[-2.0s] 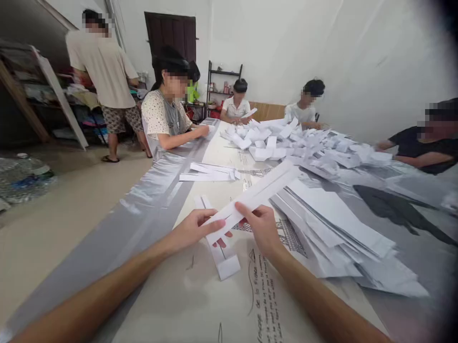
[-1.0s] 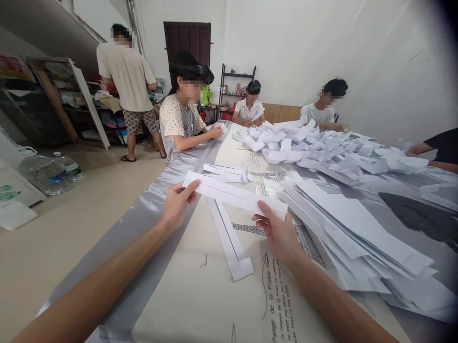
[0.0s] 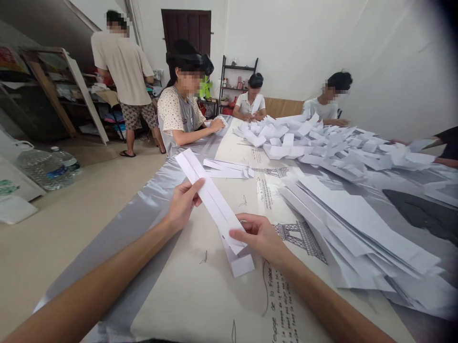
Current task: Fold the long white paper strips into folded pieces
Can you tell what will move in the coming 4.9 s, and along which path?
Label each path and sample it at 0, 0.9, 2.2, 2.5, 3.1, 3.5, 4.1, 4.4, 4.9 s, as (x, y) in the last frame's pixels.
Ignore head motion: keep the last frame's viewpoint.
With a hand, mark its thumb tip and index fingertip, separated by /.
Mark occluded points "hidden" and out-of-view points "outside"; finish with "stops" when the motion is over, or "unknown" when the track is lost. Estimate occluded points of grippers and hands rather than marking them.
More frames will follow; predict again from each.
long white paper strip: (212, 200) (220, 206) (236, 186) (233, 187) (243, 207) (260, 203) (254, 193) stops
left hand: (206, 181)/(203, 191) (226, 200)/(212, 219) (238, 219)/(231, 228) (237, 219)/(229, 228) (233, 245)/(216, 251) (225, 212)/(218, 226) (218, 190)/(214, 195) (213, 188)/(214, 178) (214, 191)/(214, 180)
right hand: (230, 231)/(224, 225) (229, 234)/(223, 213) (235, 220)/(237, 211) (235, 221)/(239, 237) (238, 223)/(240, 232) (281, 188)/(279, 196) (289, 188)/(291, 211) (284, 190)/(289, 212) (285, 189)/(287, 212)

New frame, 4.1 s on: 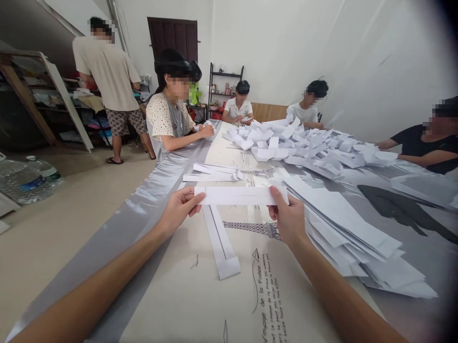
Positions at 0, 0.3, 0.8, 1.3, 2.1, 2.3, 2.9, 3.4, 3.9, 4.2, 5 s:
long white paper strip: (240, 195) (237, 196) (237, 195) (237, 194) (236, 223) (235, 222) (238, 198) (245, 196) (240, 201) (236, 201) (234, 199)
left hand: (206, 194)/(203, 199) (201, 192)/(202, 182) (203, 195)/(203, 185) (204, 196)/(204, 184) (210, 243)/(201, 243) (209, 242)/(201, 242) (225, 221)/(212, 232) (228, 235)/(232, 228) (230, 233)/(224, 233) (230, 233)/(224, 230) (226, 223)/(231, 217)
right hand: (272, 188)/(275, 210) (269, 191)/(274, 211) (269, 190)/(272, 211) (269, 190)/(273, 210) (272, 187)/(273, 206) (273, 187)/(276, 207) (240, 208)/(246, 228) (247, 201)/(253, 221) (245, 201)/(248, 221) (238, 205)/(243, 222) (240, 205)/(241, 196)

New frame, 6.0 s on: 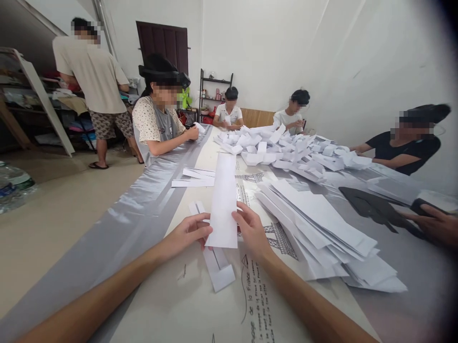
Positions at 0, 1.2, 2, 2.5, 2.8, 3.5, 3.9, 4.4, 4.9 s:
long white paper strip: (224, 202) (239, 210) (225, 233) (219, 241) (219, 239) (234, 216) (236, 215) (237, 214) (242, 210)
left hand: (216, 227)/(223, 223) (219, 233)/(213, 244) (218, 236)/(215, 252) (216, 250)/(216, 255) (211, 258)/(206, 266) (217, 246)/(211, 262) (218, 243)/(213, 263) (220, 245)/(220, 262) (207, 226)/(210, 224)
right hand: (233, 210)/(227, 200) (246, 202)/(246, 218) (233, 209)/(221, 217) (249, 198)/(238, 209) (259, 193)/(248, 205) (235, 207)/(243, 224) (233, 210)/(244, 227) (221, 222)/(236, 238) (232, 227)/(232, 232)

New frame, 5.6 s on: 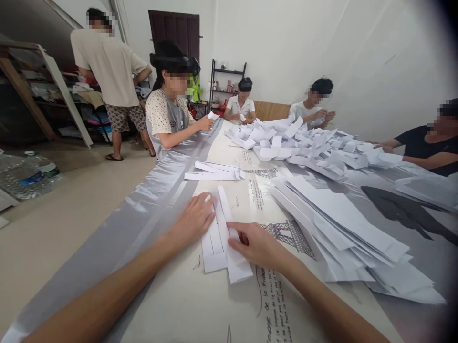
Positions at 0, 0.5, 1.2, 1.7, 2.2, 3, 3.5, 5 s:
long white paper strip: (232, 236) (230, 236) (230, 225) stops
right hand: (231, 240)/(224, 231) (248, 296)/(227, 242) (237, 265)/(231, 270) (235, 261)/(228, 259) (234, 266)/(232, 270) (231, 259)/(233, 263) (230, 256)/(223, 251) (243, 278)/(223, 267)

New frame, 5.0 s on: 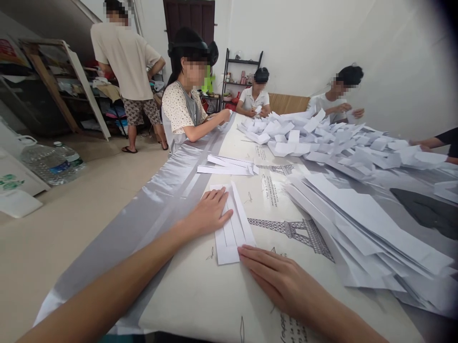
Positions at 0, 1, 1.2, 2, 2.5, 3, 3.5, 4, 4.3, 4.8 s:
long white paper strip: (242, 217) (245, 218) (245, 218) (245, 220) (246, 220) (246, 219) (243, 200) (236, 199) (242, 200) (243, 207)
left hand: (232, 210)/(232, 194) (233, 209)/(233, 195) (232, 209)/(231, 194) (232, 210)/(232, 194) (232, 210)/(235, 196) (233, 209)/(235, 197) (230, 204)/(233, 191) (242, 221)/(245, 225) (242, 220)/(248, 223) (233, 213)/(247, 217)
right hand: (257, 272)/(237, 260) (257, 287)/(239, 260) (258, 285)/(241, 254) (252, 299)/(235, 262) (252, 307)/(235, 264) (256, 272)/(238, 257) (269, 226)/(258, 226) (256, 226)/(248, 227) (265, 224)/(257, 230) (264, 227)/(255, 232)

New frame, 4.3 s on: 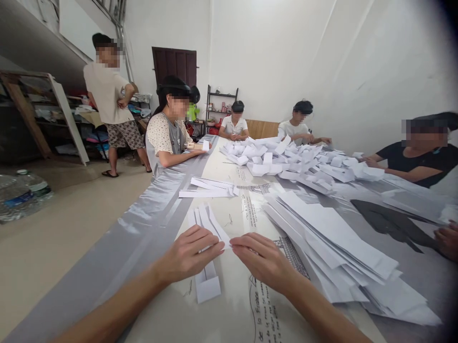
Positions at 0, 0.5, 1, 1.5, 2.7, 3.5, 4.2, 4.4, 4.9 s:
long white paper strip: (217, 227) (217, 235) (234, 222) (232, 226) (205, 218) (227, 209) stops
long white paper strip: hidden hidden hidden hidden hidden (304, 212) (305, 213) (306, 213) (327, 183)
left hand: (218, 247)/(223, 250) (210, 240)/(224, 244) (202, 225)/(203, 227) (201, 228)/(190, 242) (181, 208)/(181, 206) (187, 215)/(188, 210) (189, 213)/(189, 207) (192, 214)/(193, 208) (199, 198)/(197, 194)
right hand: (240, 250)/(232, 256) (239, 252)/(231, 259) (267, 227)/(264, 228) (269, 215)/(268, 229) (264, 225)/(259, 211) (306, 220)/(307, 212) (312, 225)/(307, 227) (311, 224)/(307, 226) (343, 202)/(332, 201)

